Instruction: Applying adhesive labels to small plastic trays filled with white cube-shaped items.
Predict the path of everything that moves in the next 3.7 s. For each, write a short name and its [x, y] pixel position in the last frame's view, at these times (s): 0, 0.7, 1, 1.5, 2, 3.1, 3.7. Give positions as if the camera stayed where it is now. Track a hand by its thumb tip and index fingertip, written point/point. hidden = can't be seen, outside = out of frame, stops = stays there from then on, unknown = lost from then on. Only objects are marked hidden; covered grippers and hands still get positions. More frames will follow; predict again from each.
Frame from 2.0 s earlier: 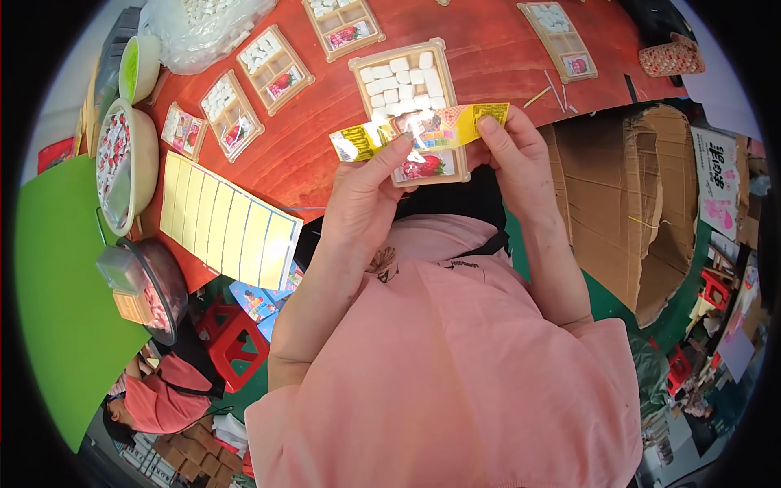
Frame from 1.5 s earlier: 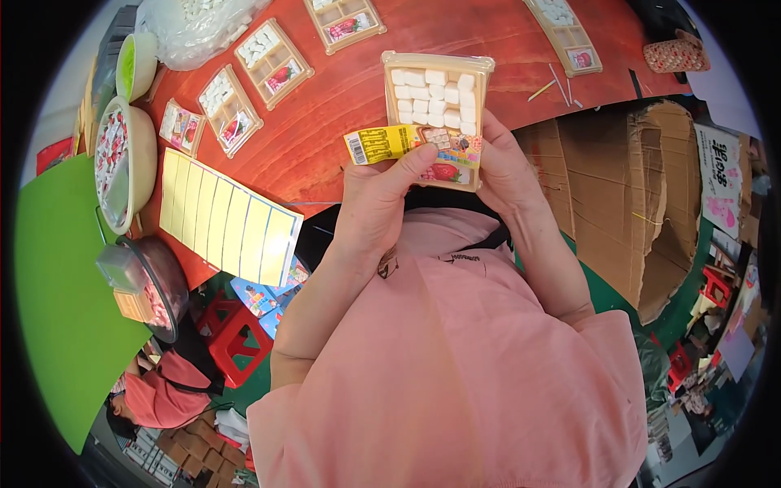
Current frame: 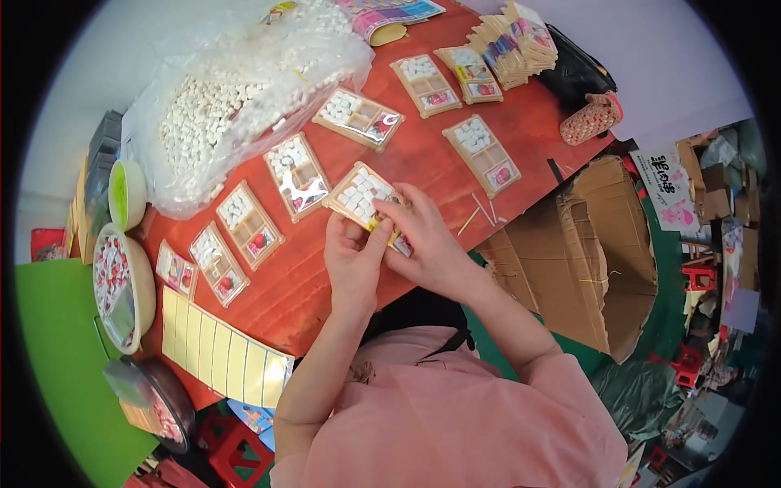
beige plastic tray of white cubes: [372, 207] [466, 63] stops
yellow adhesive label: [386, 228] [446, 104] [464, 68] stops
beige plastic tray of white cubes: [481, 155] [481, 155] [477, 151] [366, 222] [362, 238] [349, 264] [349, 264]
beige plastic tray of white cubes: [426, 85] [426, 85] [426, 85] [426, 85] [406, 94] [389, 128] [389, 128]
pale yellow backing sheet: [222, 354] [222, 354] [222, 354] [222, 354] [222, 354] [222, 348] [216, 333]
left hand: [384, 222]/[358, 195] [390, 285]/[382, 266] [392, 287]/[382, 267] [410, 296]/[382, 260] [395, 282]/[393, 258] [224, 399]/[211, 394] [232, 390]/[230, 382]
right hand: [387, 246]/[384, 198] [451, 70]/[466, 53] [471, 139]/[488, 112] [381, 219]/[386, 186] [393, 101]/[400, 82] [298, 373]/[259, 376] [148, 294]/[140, 263]

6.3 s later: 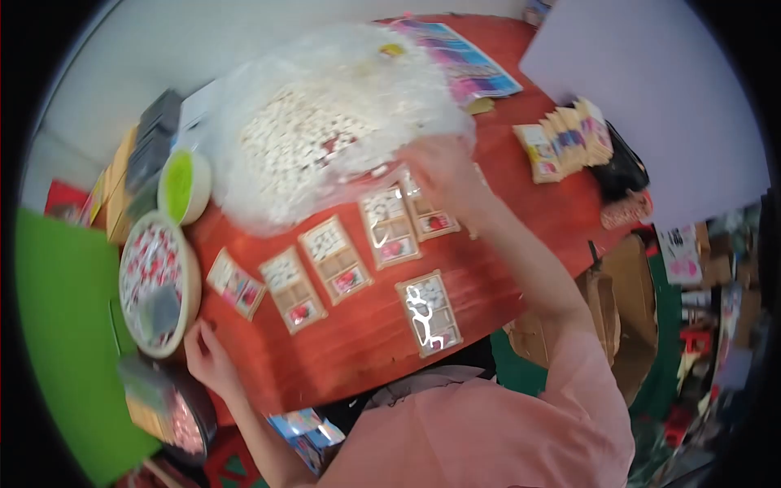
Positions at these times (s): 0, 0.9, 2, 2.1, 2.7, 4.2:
multicolored label sheet: [454, 59] [460, 54] [462, 61] [478, 55] [475, 41] [463, 17]
left hand: [202, 332]/[200, 327] [266, 297]/[267, 293] [479, 90]/[476, 89] [484, 83]/[480, 83] [513, 61]/[496, 49] [472, 34]/[465, 39]
right hand: [418, 163]/[407, 151] [472, 83]/[502, 88] [511, 69]/[515, 70] [511, 69]/[513, 69] [520, 44]/[506, 44] [461, 64]/[470, 46]

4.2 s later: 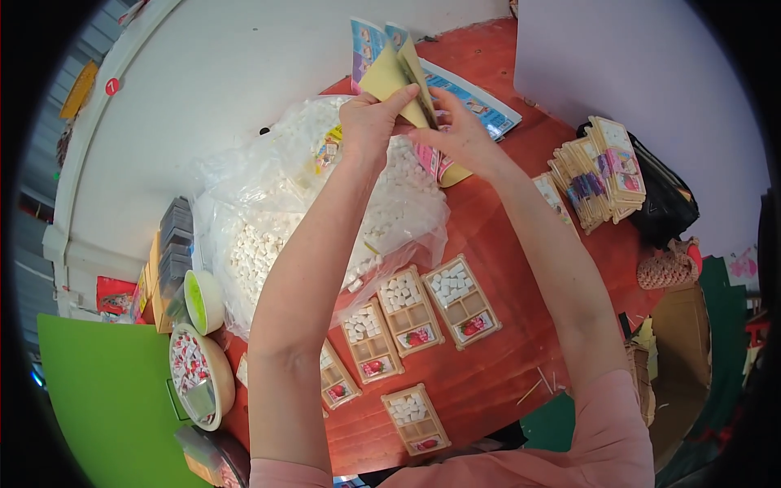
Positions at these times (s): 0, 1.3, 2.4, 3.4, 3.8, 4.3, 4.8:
multicolored label sheet: [390, 71] [198, 289] [202, 341] [318, 442] [333, 450] [316, 466] outside
right hand: [415, 133]/[429, 95] [311, 379]/outside [347, 412]/[325, 367] [444, 452]/[440, 385] [456, 421]/[456, 385] [461, 474]/[445, 428] [464, 480]/[448, 475]

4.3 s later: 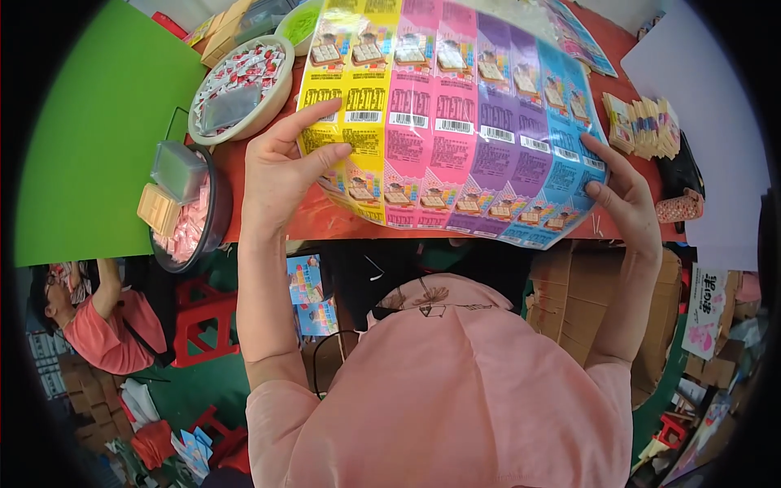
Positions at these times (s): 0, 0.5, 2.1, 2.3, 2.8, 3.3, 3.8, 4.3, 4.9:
multicolored label sheet: [451, 122] [466, 150] [313, 217] [308, 205] [313, 201] [315, 194] [317, 196] [347, 230] [293, 202]
left hand: [346, 150]/[338, 103] [320, 148]/[318, 132] [334, 291]/[340, 289] [341, 269]/[349, 271] [351, 260]/[356, 253] [353, 264]/[358, 260] [341, 260]/[348, 261] [306, 259]/[332, 255] [358, 256]/[365, 250]
right hand: [591, 186]/[586, 137] [612, 165]/[608, 147] [286, 212]/[275, 186] [286, 202]/[273, 181] [285, 172]/[282, 164] [395, 143]/[392, 141] [416, 188]/[417, 191] [431, 213]/[423, 189] [261, 152]/[235, 143]

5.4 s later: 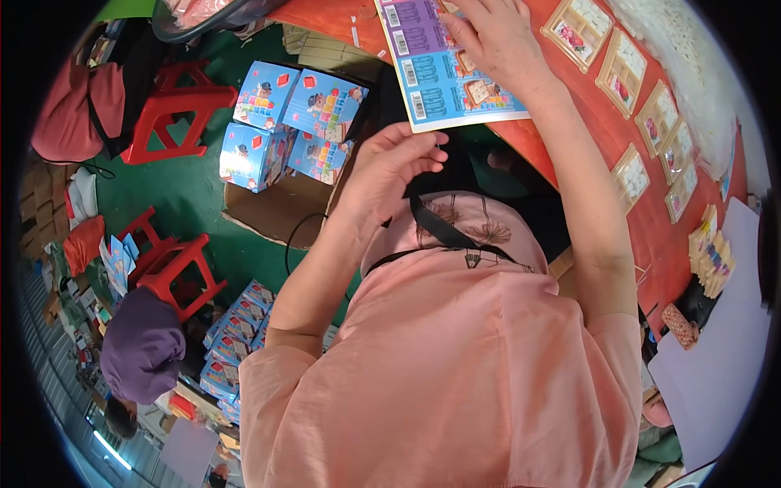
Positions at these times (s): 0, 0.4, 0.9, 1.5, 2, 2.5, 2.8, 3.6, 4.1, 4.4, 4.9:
multicolored label sheet: [451, 43] [467, 44] [463, 41] [464, 36] [478, 22] [481, 3] [491, 6] stops
blue adhesive label: [471, 98] [471, 98] [510, 98] [508, 100] [508, 96] [552, 87] [689, 204] [636, 213] [615, 187] [606, 181] [612, 187]
left hand: [429, 136]/[434, 128] [415, 129]/[425, 127] [424, 130]/[428, 127] [420, 116]/[431, 121] [435, 105]/[429, 97] [478, 103]/[474, 91] [504, 99]/[500, 90] [635, 170]/[633, 175] [607, 158]/[606, 125] [594, 148]/[594, 125] [604, 156]/[601, 144]
right hand: [452, 25]/outside [438, 124]/[438, 117] [439, 119]/[443, 118] [442, 111]/[447, 108] [462, 89]/[463, 88] [597, 100]/[579, 88] [717, 259]/[719, 247] [661, 242]/[673, 228] [644, 225]/[657, 212] [634, 217]/[644, 204] [637, 221]/[645, 210]

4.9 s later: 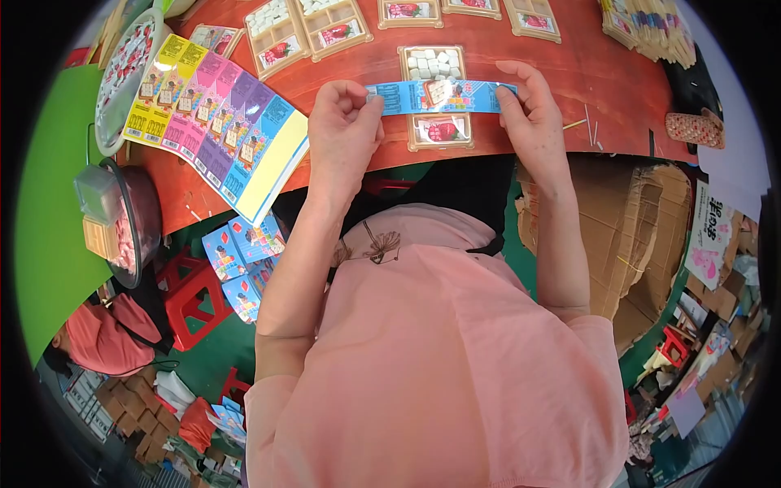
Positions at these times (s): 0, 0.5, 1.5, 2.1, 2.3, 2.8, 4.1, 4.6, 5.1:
beige plastic tray of white cubes: [437, 98] [437, 98] [394, 161] [401, 149] [417, 145] [391, 257] [609, 2] [614, 5] outside
blue adhesive label: [441, 96] [438, 100] [402, 178] [408, 174] [407, 172] [403, 222] [607, 7] [615, 5] [618, 0]
left hand: [380, 95]/[366, 92] [385, 106]/[378, 101] [386, 189]/[399, 181] [399, 176]/[402, 162] [400, 175]/[388, 148] [375, 232]/[348, 204] [395, 142]/[395, 126] [391, 148]/[391, 134] [376, 156]/[380, 142]
right hand: [501, 91]/[499, 70] [492, 102]/[473, 84] [453, 153]/[455, 134] [450, 160]/[422, 141] [427, 181]/[414, 148] [416, 234]/[402, 226] [596, 18]/[615, 6] [605, 15]/[621, 3] [544, 1]/outside

